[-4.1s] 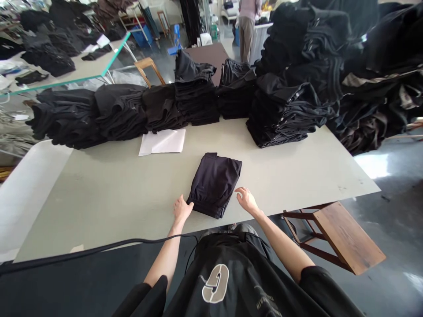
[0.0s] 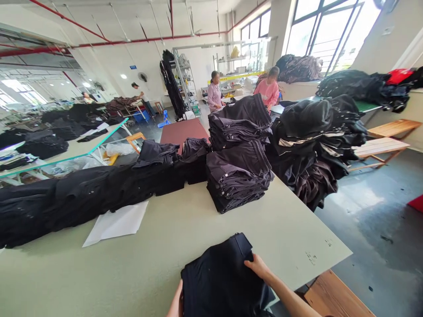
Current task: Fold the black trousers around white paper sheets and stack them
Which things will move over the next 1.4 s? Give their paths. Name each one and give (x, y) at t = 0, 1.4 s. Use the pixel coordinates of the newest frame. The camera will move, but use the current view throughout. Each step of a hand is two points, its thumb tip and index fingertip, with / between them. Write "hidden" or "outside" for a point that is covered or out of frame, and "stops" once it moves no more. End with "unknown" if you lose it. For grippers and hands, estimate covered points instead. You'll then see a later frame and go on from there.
folded black trousers: (221, 282) (236, 156)
left hand: (192, 283)/(192, 276) (206, 165)/(206, 168)
right hand: (245, 261)/(243, 259) (264, 146)/(266, 145)

